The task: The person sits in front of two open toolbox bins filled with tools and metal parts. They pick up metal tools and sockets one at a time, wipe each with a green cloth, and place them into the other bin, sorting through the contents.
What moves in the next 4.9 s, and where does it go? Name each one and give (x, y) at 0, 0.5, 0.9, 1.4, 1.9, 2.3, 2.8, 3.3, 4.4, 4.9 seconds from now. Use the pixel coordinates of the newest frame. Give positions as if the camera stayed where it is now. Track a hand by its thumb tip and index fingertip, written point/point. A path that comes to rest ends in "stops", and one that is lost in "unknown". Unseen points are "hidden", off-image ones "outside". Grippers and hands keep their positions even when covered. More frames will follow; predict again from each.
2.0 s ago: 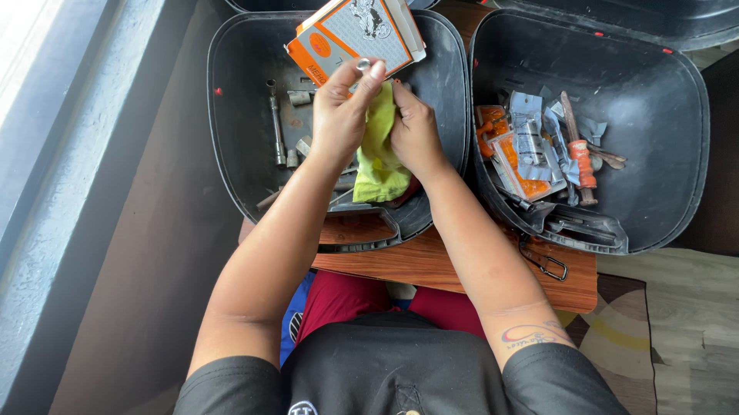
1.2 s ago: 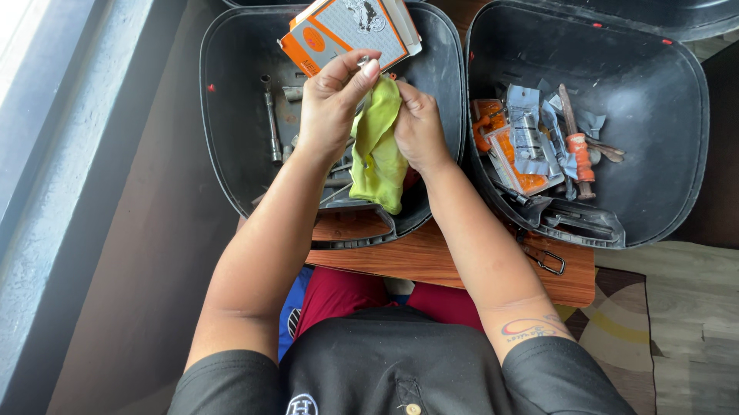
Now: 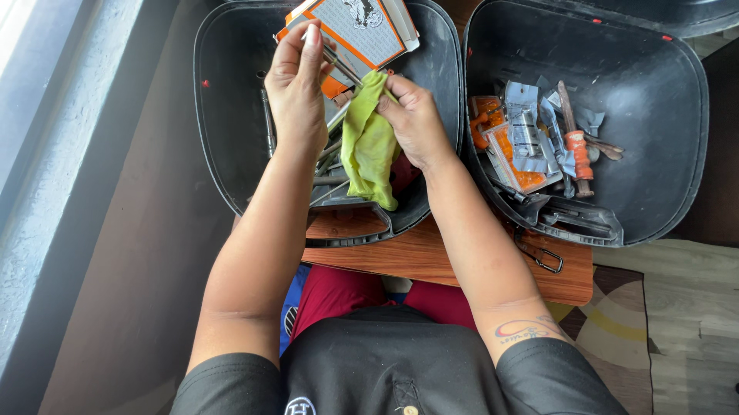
green cloth: (368, 141) (380, 129) (377, 137) (382, 136) (385, 107) (385, 123) (386, 129) (362, 158) (370, 148) (349, 136)
L-shaped metal socket wrench: (344, 70) (341, 60) (350, 62) (363, 67) (330, 44) (334, 48) (339, 55) (331, 102) (342, 97) (323, 97)
left hand: (314, 38)/(320, 24) (297, 38)/(306, 33) (304, 38)/(315, 34) (331, 44)/(338, 48) (268, 32)/(286, 38) (274, 34)/(293, 41) (289, 36)/(302, 42) (270, 34)/(299, 74) (294, 39)/(311, 54) (253, 26)/(286, 66)
right hand: (372, 93)/(362, 88) (410, 69)/(396, 67) (396, 72)/(384, 77) (405, 71)/(395, 70) (434, 65)/(423, 61) (402, 79)/(401, 71) (415, 80)/(407, 79) (349, 114)/(339, 112) (368, 97)/(376, 95) (348, 121)/(336, 106)

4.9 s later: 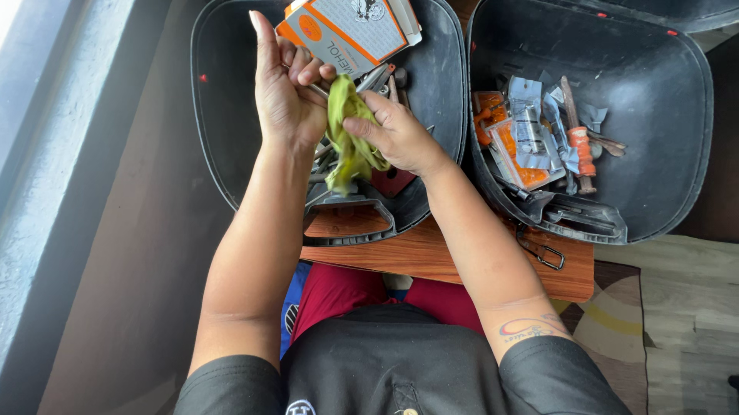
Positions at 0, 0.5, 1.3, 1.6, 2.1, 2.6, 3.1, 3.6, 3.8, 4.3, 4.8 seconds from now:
green cloth: (349, 133) (368, 157) (358, 147) (360, 132) (358, 139) (360, 133) (363, 130) (400, 98) (417, 94) (438, 83) (420, 71)
L-shaped metal socket wrench: (322, 92) (346, 102) (345, 65) (343, 57) (345, 65) (335, 55) (346, 53) (391, 83) (405, 85) (345, 61) (406, 75)
left hand: (250, 20)/(284, 60) (269, 16)/(311, 56) (333, 38)/(358, 52) (337, 38)/(364, 52) (340, 41)/(366, 49) (337, 44)/(357, 57) (344, 46)/(364, 49) (390, 77)/(393, 71) (404, 93)/(406, 78) (353, 45)/(366, 47) (406, 83)/(400, 107)
right hand: (348, 118)/(335, 102) (378, 106)/(344, 117) (350, 106)/(349, 112) (350, 108)/(347, 96) (351, 113)/(348, 94) (350, 113)/(350, 90) (364, 98)/(362, 83) (413, 72)/(411, 48) (430, 60)/(422, 51) (506, 56)/(485, 25) (426, 61)/(410, 52)

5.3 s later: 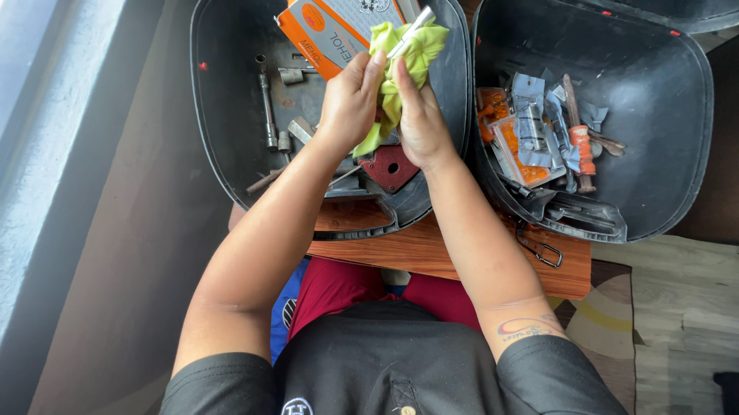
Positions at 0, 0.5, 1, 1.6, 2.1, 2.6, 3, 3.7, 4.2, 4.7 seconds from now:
green cloth: (398, 71) (426, 54) (436, 70) (434, 72) (433, 78) (438, 87) (429, 96) (415, 156) (419, 148) (402, 159)
L-shaped metal socket wrench: (395, 51) (402, 47) (422, 70) (418, 72) (396, 60) (374, 48) (367, 56) (370, 96) (364, 100) (360, 104)
left hand: (386, 53)/(389, 70) (387, 54)/(397, 77) (408, 73)/(414, 97) (408, 70)/(411, 97) (411, 81)/(407, 109) (367, 37)/(369, 69) (365, 41)/(347, 79) (375, 79)/(336, 95) (377, 84)/(345, 98) (378, 93)/(347, 100)
right hand: (416, 62)/(396, 41) (467, 55)/(433, 27) (457, 51)/(432, 44) (443, 54)/(432, 48) (443, 60)/(432, 56) (500, 66)/(455, 28) (452, 63)/(456, 43) (412, 110)/(414, 105) (415, 122)/(405, 109) (400, 129)/(406, 123)

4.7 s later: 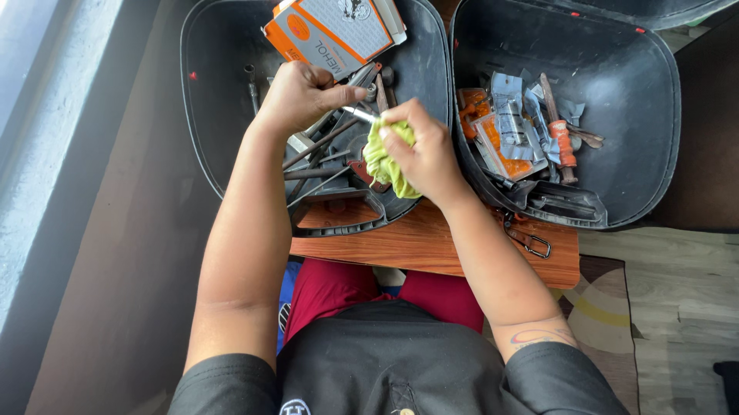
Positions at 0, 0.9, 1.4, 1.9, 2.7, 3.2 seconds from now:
green cloth: (388, 159) (336, 77) (337, 96) (379, 65) (353, 95) (353, 81)
L-shaped metal socket wrench: (345, 108) (333, 21) (327, 55) (325, 62) (322, 61) (331, 47)
left hand: (362, 97)/(333, 105) (314, 40)/(354, 38) (298, 35)/(343, 51) (312, 34)/(319, 43) (322, 42)/(330, 52) (328, 49)/(342, 47)
right hand: (384, 130)/(390, 124) (334, 84)/(337, 36) (332, 100)/(334, 74) (387, 62)/(389, 36) (347, 89)/(349, 59) (362, 78)/(359, 51)

